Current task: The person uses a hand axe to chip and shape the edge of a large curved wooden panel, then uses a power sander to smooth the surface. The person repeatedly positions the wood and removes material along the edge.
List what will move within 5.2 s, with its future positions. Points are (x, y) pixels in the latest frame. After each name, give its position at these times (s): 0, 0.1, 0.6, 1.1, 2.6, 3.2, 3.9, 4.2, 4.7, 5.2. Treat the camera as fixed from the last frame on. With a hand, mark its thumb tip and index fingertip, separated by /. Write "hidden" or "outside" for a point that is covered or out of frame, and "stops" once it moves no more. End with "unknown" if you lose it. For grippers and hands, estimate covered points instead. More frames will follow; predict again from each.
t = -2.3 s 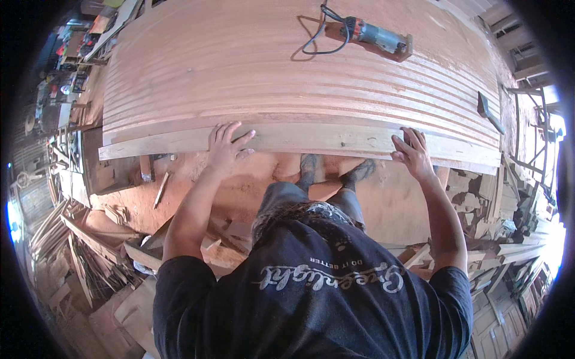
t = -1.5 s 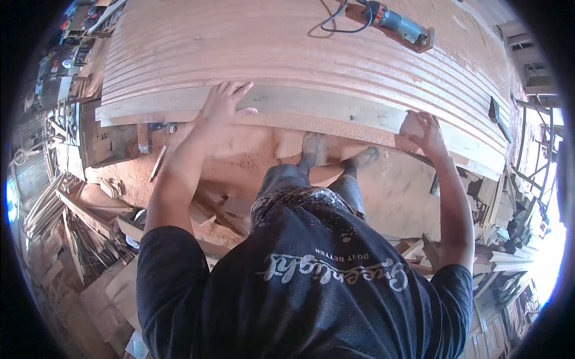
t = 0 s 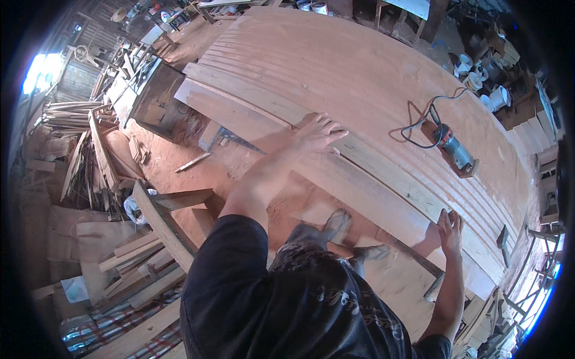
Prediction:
long pale wooden plank: (368, 162) (377, 156) (376, 160) (381, 167) (376, 163) (375, 160) (378, 158) (380, 160) (384, 163) (383, 165)
left hand: (338, 153)/(347, 131) (342, 150)/(350, 125) (339, 147)/(349, 131) (325, 144)/(335, 128) (322, 140)/(329, 124) (331, 147)/(336, 121) (339, 147)/(344, 122) stops
right hand: (442, 228)/(446, 210) (449, 225)/(453, 208) (440, 223)/(446, 205) (432, 220)/(439, 203) (434, 219)/(442, 202) (445, 223)/(455, 202) (449, 225)/(459, 205) stops

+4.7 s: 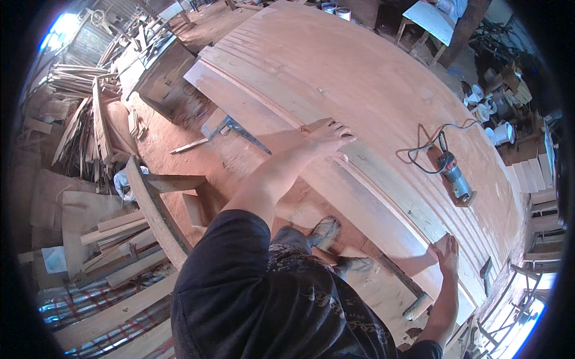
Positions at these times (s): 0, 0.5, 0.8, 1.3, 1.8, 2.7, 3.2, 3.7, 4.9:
hand axe: (486, 274) (486, 274) (486, 274) (486, 274) (486, 274) (486, 274) (482, 272) (486, 250) (199, 186)
left hand: (346, 160)/(355, 136) (345, 160)/(353, 136) (346, 159)/(353, 136) (340, 158)/(350, 135) (331, 153)/(344, 131) (313, 144)/(313, 126) (267, 268)/(263, 268) (351, 279)/(348, 268) (199, 193)/(205, 191)
right hand: (438, 251)/(450, 234) (436, 251)/(449, 234) (437, 251)/(449, 234) (432, 251)/(446, 235) (427, 246)/(443, 231) (445, 244)/(454, 234) (477, 264)/(482, 272) (489, 252)/(495, 250) (220, 185)/(214, 174)

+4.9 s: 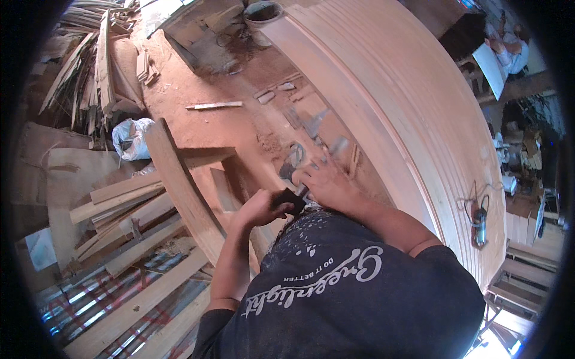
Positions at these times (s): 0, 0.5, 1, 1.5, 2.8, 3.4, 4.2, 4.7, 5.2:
long pale wooden plank: (415, 148) (415, 148) (415, 148) (404, 151) (397, 146) (401, 145) (404, 156) (403, 153) (400, 152)
hand axe: (296, 197) (281, 111) (314, 105) (268, 97) (273, 80) (274, 79) (344, 16) (334, 13) (307, 17)
left hand: (292, 205)/(294, 201) (247, 67)/(247, 74) (280, 17)/(277, 17) (301, 22)/(301, 25) (300, 22)/(299, 25) (303, 19)/(300, 24) (309, 19)/(303, 25) stops
right hand: (311, 194)/(304, 179) (281, 124)/(289, 120) (299, 111)/(308, 117) (249, 95)/(257, 108) (258, 78)/(266, 91) (258, 79)/(268, 90) (328, 14)/(342, 26) (324, 14)/(339, 22) (300, 24)/(313, 25)

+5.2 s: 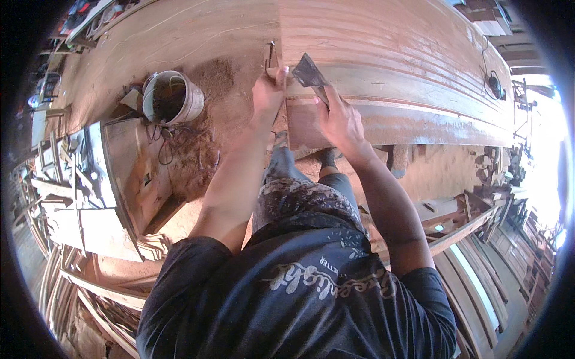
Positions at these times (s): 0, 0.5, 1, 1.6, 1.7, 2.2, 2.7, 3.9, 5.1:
long pale wooden plank: (429, 93) (428, 91) (426, 90) (433, 95) (434, 94) (425, 81) stops
hand axe: (316, 83) (322, 77) (328, 88) (339, 95) (342, 105) (369, 173) (377, 208) (415, 213) (470, 187)
left hand: (288, 68)/(275, 79) (289, 67)/(278, 82) (289, 67)/(280, 78) (285, 67)/(272, 77) (287, 66)/(273, 76) (276, 68)/(262, 71) (299, 44)/(269, 34) (482, 155)/(483, 150) (505, 129)/(506, 122)
right hand: (320, 100)/(327, 84) (320, 95)/(329, 83) (322, 99)/(330, 90) (333, 107)/(342, 101) (337, 117)/(347, 110) (362, 178)/(370, 171) (371, 213)/(371, 216) (408, 221)/(404, 224) (469, 186)/(468, 189)

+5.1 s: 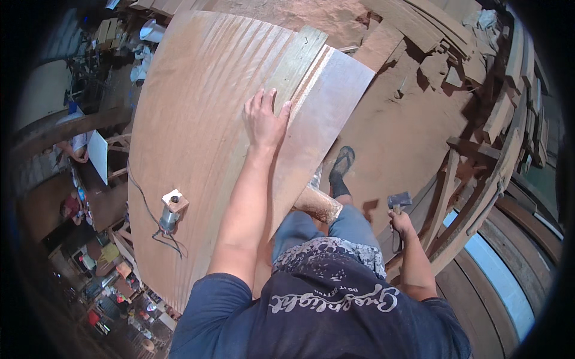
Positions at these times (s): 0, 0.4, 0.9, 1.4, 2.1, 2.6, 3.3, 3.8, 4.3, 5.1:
hand axe: (397, 207) (392, 211) (394, 209) (391, 208) (390, 208) (391, 207) (374, 196) (402, 132) (376, 77) (333, 33)
left hand: (289, 104)/(273, 90) (304, 102)/(287, 85) (313, 97)/(295, 76) (297, 100)/(282, 85) (299, 100)/(286, 85) (302, 94)/(291, 79) stops
right hand: (389, 212)/(390, 218) (383, 217)/(388, 224) (386, 214)/(389, 221) (384, 212)/(387, 221) (382, 213)/(386, 219) (384, 212)/(389, 221) (366, 201)/(374, 210) (388, 136)/(390, 141) (366, 87)/(373, 86) (331, 40)/(336, 31)

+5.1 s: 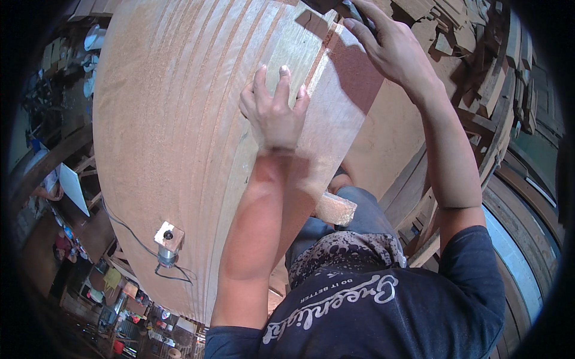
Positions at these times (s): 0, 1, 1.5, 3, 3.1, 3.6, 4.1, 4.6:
hand axe: (354, 9) outside (338, 11) (332, 85) (337, 86) (328, 82) (349, 91) (357, 88)
left hand: (300, 92)/(286, 71) (301, 90)/(288, 71) (301, 90)/(289, 70) (296, 90)/(263, 53) stops
right hand: (354, 19)/(355, 5) (348, 18)/outside (349, 31)/(354, 14) (323, 87)/(317, 97) (330, 88)/(322, 96) (322, 84)/(319, 92) (337, 90)/(332, 100) (350, 88)/(342, 94)

